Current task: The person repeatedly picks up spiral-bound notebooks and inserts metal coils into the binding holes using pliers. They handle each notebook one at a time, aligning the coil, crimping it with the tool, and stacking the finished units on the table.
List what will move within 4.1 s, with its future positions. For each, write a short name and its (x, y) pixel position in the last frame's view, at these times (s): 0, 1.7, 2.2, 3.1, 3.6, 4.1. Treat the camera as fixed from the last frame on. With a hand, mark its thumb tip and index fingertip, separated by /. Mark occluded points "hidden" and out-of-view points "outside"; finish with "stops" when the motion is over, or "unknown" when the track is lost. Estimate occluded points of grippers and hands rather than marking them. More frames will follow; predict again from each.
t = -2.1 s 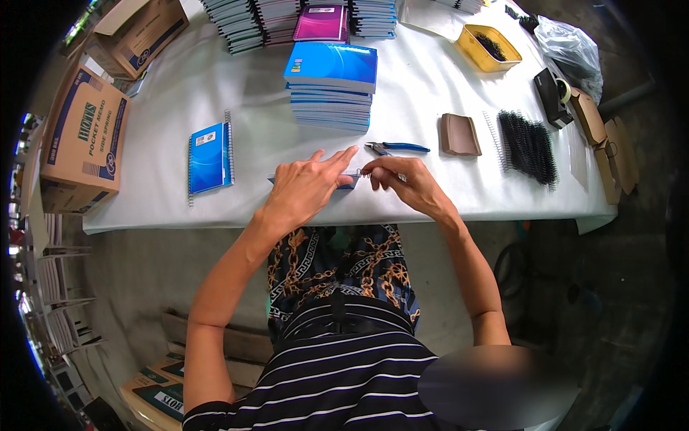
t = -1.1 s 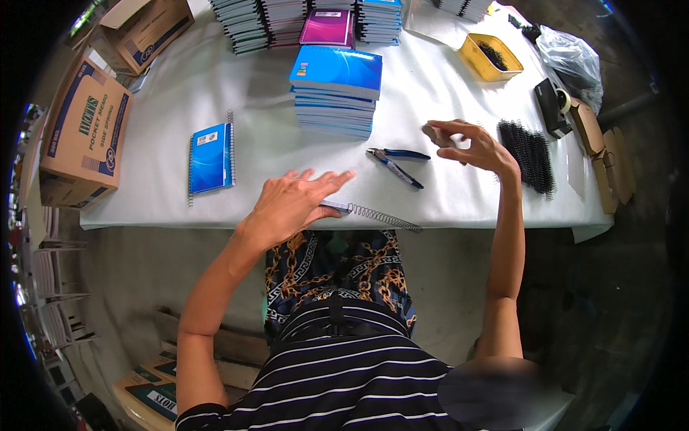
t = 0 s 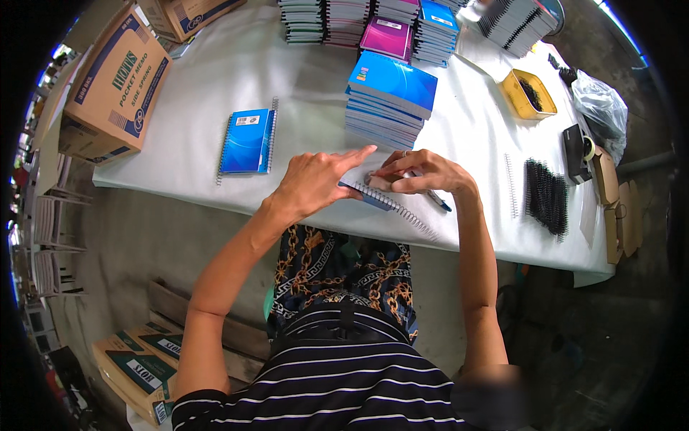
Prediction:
blue-handled pliers: (433, 196) (394, 206) (364, 230) (433, 188) stops
brown leather pad: (385, 179) (480, 173) stops
blue pocket notebook: (353, 192) (348, 170) (344, 168) (253, 132) (250, 137) (250, 137)
blue pocket notebook: (393, 82) (393, 82) (393, 82) (404, 79) (359, 175) (344, 185)
black spiral coil: (396, 208) (363, 176) (360, 170) (275, 123) (270, 133) (270, 133)
left hand: (358, 199)/(372, 147) (355, 201)/(354, 162) (340, 192)/(346, 154) (289, 149)/(279, 104) (350, 171)/(319, 113) (372, 188)/(392, 158)
right hand: (402, 195)/(380, 179) (393, 216)/(394, 190) (362, 220)/(355, 228) (438, 83)/(443, 96) (395, 179)/(398, 175) (438, 171)/(441, 155)

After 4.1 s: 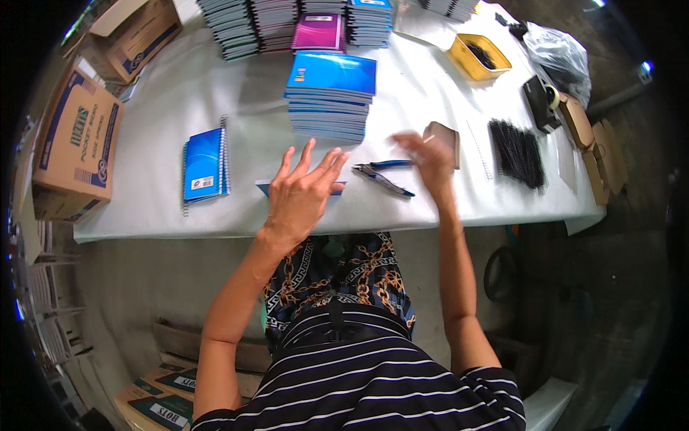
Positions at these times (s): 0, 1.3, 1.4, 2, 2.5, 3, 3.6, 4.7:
blue-handled pliers: (382, 175) (382, 175) (382, 175) (382, 175) (382, 175) (382, 175) (382, 175) (357, 208)
brown leather pad: (445, 142) (445, 142) (445, 142) (355, 185) (340, 171) (334, 162) (321, 161) (440, 147)
blue pocket notebook: (304, 189) (306, 187) (308, 189) (313, 196) (315, 189) (310, 183) (313, 183) (322, 173)
black spiral coil: (479, 149) (383, 182) (391, 191) (378, 207) (369, 187) (347, 181) (335, 184) (330, 165)
left hand: (334, 186)/(347, 151) (350, 190)/(358, 156) (344, 196)/(351, 165) (327, 205)/(334, 154) (323, 195)/(329, 143) (315, 182)/(311, 127) (313, 183)/(277, 122) (325, 195)/(312, 163)
right hand: (399, 153)/(399, 137) (357, 186)/(360, 177) (359, 196)/(361, 186) (368, 197)/(358, 179) (371, 179)/(348, 169) (353, 168)/(336, 161) (334, 168)/(329, 157) (358, 221)/(351, 194)

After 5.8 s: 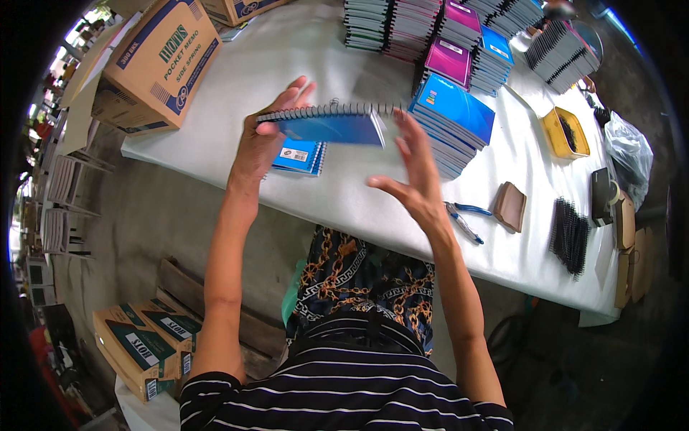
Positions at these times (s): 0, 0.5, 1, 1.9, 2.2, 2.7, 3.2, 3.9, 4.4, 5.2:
brown leather pad: (509, 206) (509, 206) (509, 206) (509, 206) (509, 206) (509, 206) (509, 206) (509, 206) (509, 204) (423, 206)
blue pocket notebook: (328, 127) (300, 139) (308, 137) (300, 137) stops
blue pocket notebook: (454, 108) (454, 108) (470, 113) (398, 200) (402, 199) (400, 204) (397, 201) (396, 201) (391, 213) (396, 212)
black spiral coil: (332, 110) (267, 166) (269, 159) (274, 143) stops
black spiral coil: hidden hidden hidden hidden hidden (554, 225) (465, 213) (468, 219) (436, 248) (442, 231)
left hand: (264, 127)/(297, 86) (296, 134)/(289, 111) (322, 123)/(315, 91) (417, 208)/(441, 181) (415, 206)/(441, 180) (410, 212)/(434, 189) (419, 212)/(435, 182) (423, 211)/(442, 180) (416, 243)/(435, 221) (397, 220)/(428, 173)
right hand: (365, 182)/(402, 114) (369, 152)/(363, 133) (493, 118)/(497, 131) (493, 201)/(496, 189) (559, 211)/(564, 211) (559, 207)/(564, 206) (454, 214)/(455, 201) (449, 207)/(452, 201) (509, 222)/(510, 196) (436, 221)/(424, 202)

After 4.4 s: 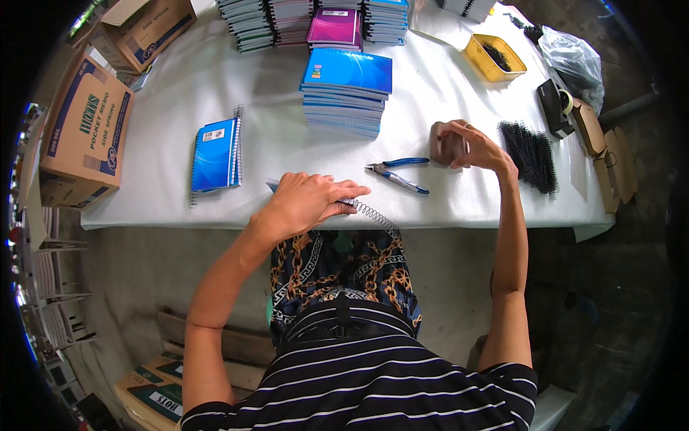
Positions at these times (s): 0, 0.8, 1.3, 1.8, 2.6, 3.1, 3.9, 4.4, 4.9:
blue-handled pliers: (395, 172) (395, 172) (395, 172) (395, 172) (395, 172) (395, 172) (381, 175) (339, 216) (402, 168)
brown leather pad: (448, 144) (346, 177) (339, 168) (338, 156) (408, 136) (446, 143) stops
blue pocket notebook: (314, 196) (316, 193) (317, 186) (327, 183) (325, 183) (319, 183) (307, 155) (305, 154) (216, 152)
black spiral coil: (375, 214) (372, 196) (360, 188) (349, 178) (333, 174) (324, 178) (315, 151) (317, 153) (237, 145)
left hand: (351, 216)/(365, 188) (325, 201)/(335, 144) (324, 188)/(319, 127) (319, 183)/(288, 120) (309, 190)/(319, 162) (305, 191)/(308, 146) (317, 177)/(301, 139) (297, 183)/(301, 141) (240, 200)/(233, 153)
right hand: (454, 163)/(445, 136) (362, 188)/(348, 173) (364, 179)/(343, 164) (374, 157)/(340, 155) (425, 150)/(413, 133) (332, 180)/(335, 169) (378, 188)/(378, 166) (333, 211)/(327, 206) (403, 132)/(405, 120)

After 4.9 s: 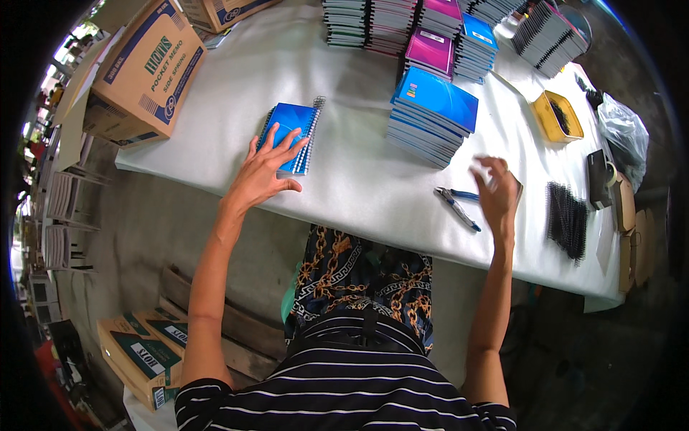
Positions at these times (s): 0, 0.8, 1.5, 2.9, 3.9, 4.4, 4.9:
brown leather pad: (516, 192) (516, 192) (516, 192) (516, 192) (434, 200) (438, 203) (422, 184)
blue pocket notebook: (437, 99) (394, 188) (391, 190) (389, 192) (392, 205) (395, 205) (398, 193)
black spiral coil: hidden hidden (549, 197) (463, 207) (449, 227) (443, 225) (432, 207)
left hand: (299, 187)/(306, 140) (387, 192)/(350, 127) (410, 198)/(433, 170) (412, 199)/(434, 171) (403, 217)/(429, 169) (399, 209)/(421, 159) (396, 193)/(403, 128)
right hand: (472, 170)/(476, 160) (409, 194)/(415, 187) (550, 192)/(555, 189) (437, 202)/(439, 193) (449, 213)/(433, 196) (464, 213)/(437, 194) (451, 195)/(425, 181)

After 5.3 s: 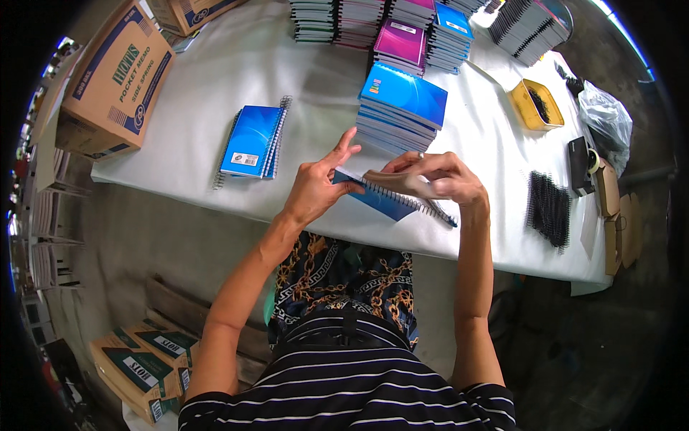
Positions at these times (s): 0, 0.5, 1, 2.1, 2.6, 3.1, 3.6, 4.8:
blue-handled pliers: (436, 207) (436, 207) (436, 207) (375, 201) (416, 176) (439, 187) stops
brown leather pad: (401, 182) (371, 176) (485, 189) (492, 190) stops
blue pocket notebook: (375, 196) (374, 197) (380, 196) (362, 164) (277, 135) (276, 133) (248, 139) (246, 138)
blue pocket notebook: (404, 95) (404, 95) (404, 95) (404, 95) (404, 95) (404, 95) (404, 95) (365, 182)
black spiral coil: (401, 198) (390, 198) (387, 187) (370, 162) (283, 103) (278, 109) hidden (223, 152)
left hand: (365, 193)/(352, 123) (364, 193)/(348, 125) (361, 194)/(376, 158) (345, 177)/(361, 136) (248, 142)/(259, 94) (230, 130)/(252, 89) (261, 125)/(249, 89) (361, 177)/(324, 109)
right hand: (430, 187)/(398, 176) (399, 183)/(382, 171) (469, 190)/(474, 173) (373, 219)/(375, 196) (398, 177)/(411, 148) (308, 147)/(310, 122) (374, 184)/(361, 165) (399, 191)/(407, 189)

